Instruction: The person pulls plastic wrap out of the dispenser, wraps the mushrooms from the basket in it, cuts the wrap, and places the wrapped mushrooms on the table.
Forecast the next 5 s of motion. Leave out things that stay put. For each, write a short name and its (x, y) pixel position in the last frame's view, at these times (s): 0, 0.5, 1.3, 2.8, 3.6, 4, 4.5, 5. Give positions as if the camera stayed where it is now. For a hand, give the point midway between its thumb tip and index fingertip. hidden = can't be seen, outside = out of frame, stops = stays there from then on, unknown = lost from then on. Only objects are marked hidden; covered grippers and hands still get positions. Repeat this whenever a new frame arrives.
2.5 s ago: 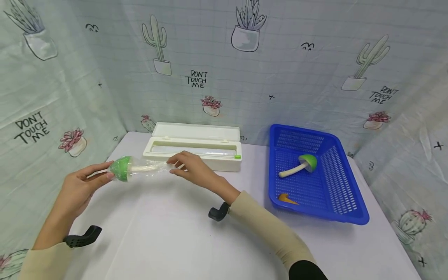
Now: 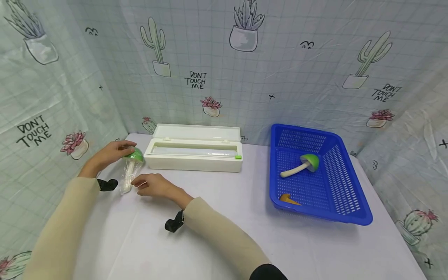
left hand: (133, 147) (138, 142) (166, 146) (165, 150) (166, 143) (165, 143) stops
right hand: (133, 189) (169, 170) (209, 151) (219, 153) (219, 155) (226, 149) (226, 152) (228, 146)

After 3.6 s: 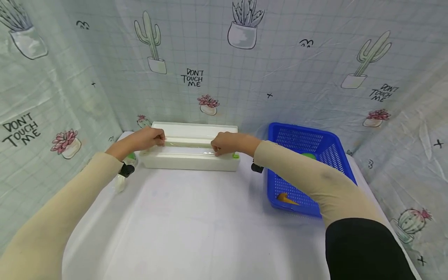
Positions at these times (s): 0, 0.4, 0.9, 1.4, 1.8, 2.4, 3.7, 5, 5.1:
sheet of clear plastic wrap: (189, 151) (189, 150) (189, 150) (191, 148) (191, 147) (190, 144) (187, 144) stops
left hand: (162, 143) (161, 143) (160, 143) (158, 141) (157, 139) (153, 137) (145, 137) (136, 134) (135, 133)
right hand: (216, 154) (224, 149) (224, 152) (225, 146) (226, 142) (225, 136) (224, 140) (226, 135) (226, 135)

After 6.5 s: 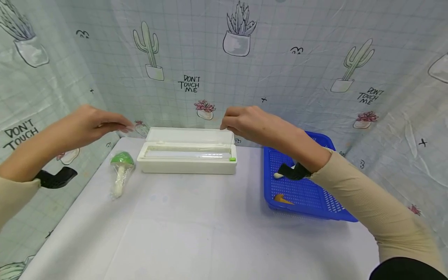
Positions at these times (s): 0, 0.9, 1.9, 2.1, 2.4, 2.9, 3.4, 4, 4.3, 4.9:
sheet of clear plastic wrap: (182, 143) (182, 174) (186, 199) stops
yellow-orange mushroom: (282, 199) (282, 199) (282, 199) (282, 199) (282, 199) (282, 199) (282, 199) (284, 200) (284, 200) (283, 180)
left hand: (123, 131) (122, 184) (147, 212) stops
right hand: (224, 132) (226, 191) (220, 240) (220, 242) (228, 242) (256, 205) (277, 183) (275, 198) (275, 200) (275, 181)

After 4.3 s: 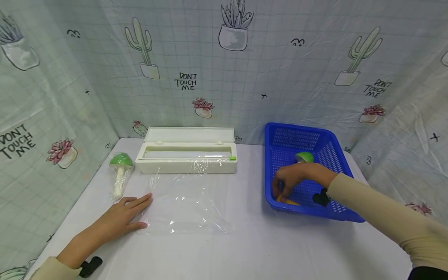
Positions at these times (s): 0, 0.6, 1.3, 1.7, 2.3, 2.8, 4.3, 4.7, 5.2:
yellow-orange mushroom: (286, 201) (285, 180) (287, 171) (287, 167) (278, 159) (270, 161) (250, 171) (239, 176) (225, 184)
right hand: (277, 200) (277, 180) (282, 171) (282, 165) (273, 162) (264, 164) (244, 177) (234, 181) (219, 190)

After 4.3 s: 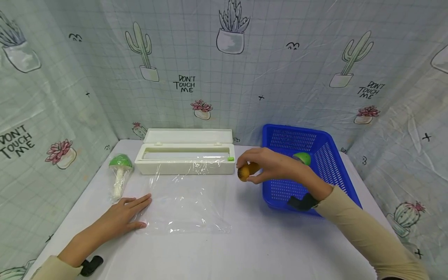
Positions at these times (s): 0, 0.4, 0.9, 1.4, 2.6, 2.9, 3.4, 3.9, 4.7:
sheet of clear plastic wrap: (186, 200) (186, 200) (186, 200) (186, 200) (186, 200) (178, 200) (179, 199) (183, 192) (185, 184)
yellow-orange mushroom: (247, 170) (237, 175) (223, 184) (207, 191) (196, 203) (197, 204) (197, 207) (197, 204) (197, 194)
left hand: (147, 214) (147, 214) (147, 214) (147, 214) (145, 210) (143, 211) (152, 218) (154, 198) (147, 180)
right hand: (242, 176) (231, 181) (217, 189) (200, 195) (184, 202) (184, 203) (186, 203) (210, 218) (220, 189)

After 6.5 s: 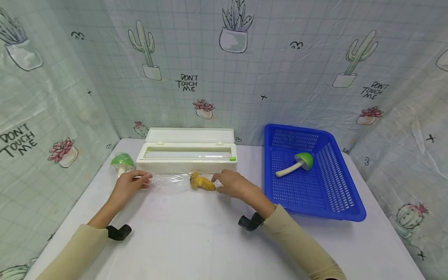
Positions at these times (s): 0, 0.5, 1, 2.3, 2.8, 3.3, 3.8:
left hand: (148, 176) (165, 184) (155, 178) (149, 176) (160, 173) (160, 181) (160, 183)
right hand: (212, 187) (207, 184) (223, 165) (231, 160) (228, 160) stops

